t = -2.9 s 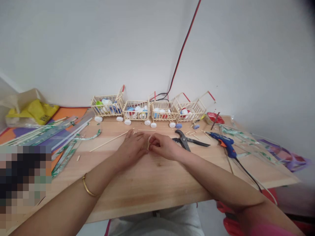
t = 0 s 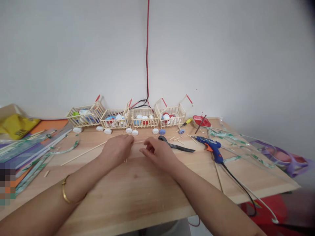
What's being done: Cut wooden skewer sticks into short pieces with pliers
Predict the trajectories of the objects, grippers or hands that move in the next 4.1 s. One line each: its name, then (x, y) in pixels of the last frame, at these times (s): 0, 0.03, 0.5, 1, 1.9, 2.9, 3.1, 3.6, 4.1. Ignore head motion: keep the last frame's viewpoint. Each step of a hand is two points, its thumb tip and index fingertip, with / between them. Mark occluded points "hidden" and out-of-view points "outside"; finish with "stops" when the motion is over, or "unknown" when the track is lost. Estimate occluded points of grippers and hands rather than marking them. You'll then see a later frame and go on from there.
short wooden stick: (140, 142) (140, 142) (141, 150) (133, 159) stops
left hand: (132, 143)/(131, 146) (133, 144)/(131, 147) (136, 150)/(136, 152) (153, 121)/(153, 118) (154, 122)/(153, 121) (153, 122)/(150, 123) (156, 122)/(153, 122) (156, 121)/(153, 123) (150, 123)/(149, 122)
right hand: (142, 151)/(144, 146) (142, 150)/(144, 146) (147, 149)/(145, 149) (142, 156)/(143, 157) stops

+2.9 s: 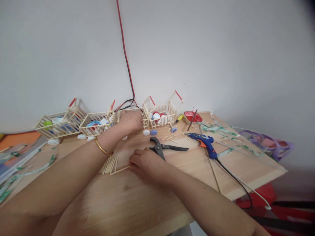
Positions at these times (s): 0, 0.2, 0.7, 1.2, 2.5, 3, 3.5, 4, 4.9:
short wooden stick: (121, 170) (120, 170) (121, 170) (120, 170) (129, 164) (128, 166) (129, 165) (127, 166) (126, 171)
short wooden stick: (144, 120) (144, 120) (145, 120) (140, 121) hidden (90, 150) (92, 149) hidden hidden
left hand: (142, 124)/(139, 125) (145, 124)/(142, 125) (145, 123)/(142, 125) (138, 125)/(137, 125) (128, 167)/(127, 171) (91, 130)/(95, 127) (94, 128)/(99, 126) (124, 172)/(128, 172) (128, 186)/(133, 166)
right hand: (131, 167)/(133, 167) (131, 166)/(134, 167) (131, 167)/(133, 167) (131, 168)/(132, 167) (128, 159)/(131, 160) (129, 159)/(131, 161) (128, 159)/(131, 161) (127, 157)/(132, 160) (128, 152)/(131, 155)

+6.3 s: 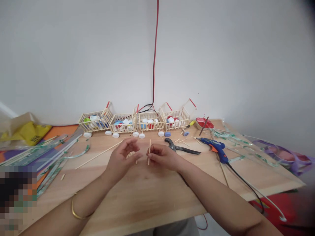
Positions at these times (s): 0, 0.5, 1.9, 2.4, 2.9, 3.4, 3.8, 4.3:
short wooden stick: (149, 152) (150, 150) (148, 156) (147, 169) (147, 165) (147, 161) stops
left hand: (140, 153)/(138, 143) (151, 188)/(151, 157) (155, 185)/(148, 179) (150, 175)/(157, 158) (150, 171)/(154, 152) (150, 171)/(151, 149) stops
right hand: (147, 156)/(149, 159) (149, 153)/(152, 156) (147, 159)/(147, 157) (148, 166)/(144, 166) (149, 170)/(149, 173) (149, 169)/(153, 172) stops

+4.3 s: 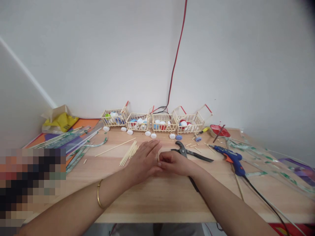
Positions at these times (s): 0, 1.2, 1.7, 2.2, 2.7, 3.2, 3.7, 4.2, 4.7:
short wooden stick: (158, 157) (159, 164) (159, 162) (162, 155) (164, 148) (165, 148) (164, 150) (159, 153) (163, 149)
left hand: (161, 167)/(164, 146) (161, 172)/(167, 151) (159, 169)/(167, 154) (158, 168)/(167, 154) (146, 144)/(149, 139) (145, 156)/(148, 141) (148, 158)/(153, 142) (158, 161)/(161, 139) (160, 163)/(163, 143)
right hand: (160, 165)/(164, 168) (160, 164)/(159, 167) (161, 165)/(158, 167) (160, 162)/(157, 165) (162, 149)/(162, 154) (164, 151)/(161, 146) (162, 151)/(161, 150) (157, 153)/(158, 159) (159, 152)/(161, 154)

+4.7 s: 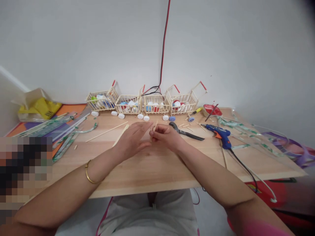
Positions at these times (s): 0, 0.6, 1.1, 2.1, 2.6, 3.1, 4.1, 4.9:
short wooden stick: (155, 130) (149, 135) (151, 138) (151, 142) (148, 130) (150, 131) (147, 131) (151, 136)
left hand: (151, 143)/(154, 124) (148, 138)/(150, 138) (148, 140)/(150, 143) (148, 144)/(148, 146) (149, 136)/(147, 137) (151, 137)/(150, 139) (148, 132)/(147, 138) (151, 139)/(149, 145)
right hand: (150, 133)/(152, 135) (149, 141)/(150, 144) (151, 143)/(152, 146) (152, 145)/(152, 148) (147, 142)/(150, 146) (146, 142)/(147, 145) (144, 146)/(148, 147) (150, 135)/(151, 137)

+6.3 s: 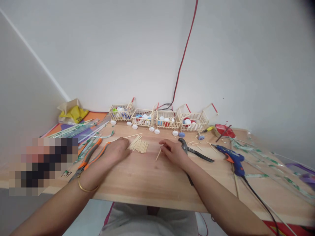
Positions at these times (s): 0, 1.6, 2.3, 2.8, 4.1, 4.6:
clear plastic wrapper with green print: hidden hidden (70, 94) (152, 157) (148, 172) hidden
pair of long wooden sticks: hidden hidden (70, 94) (152, 157) (188, 143) (171, 166)
right hand: (163, 147)/(160, 144) (181, 151)/(179, 148) (181, 150)/(178, 148) (183, 151)/(179, 148) (212, 123)/(204, 128) (178, 139)/(175, 145)

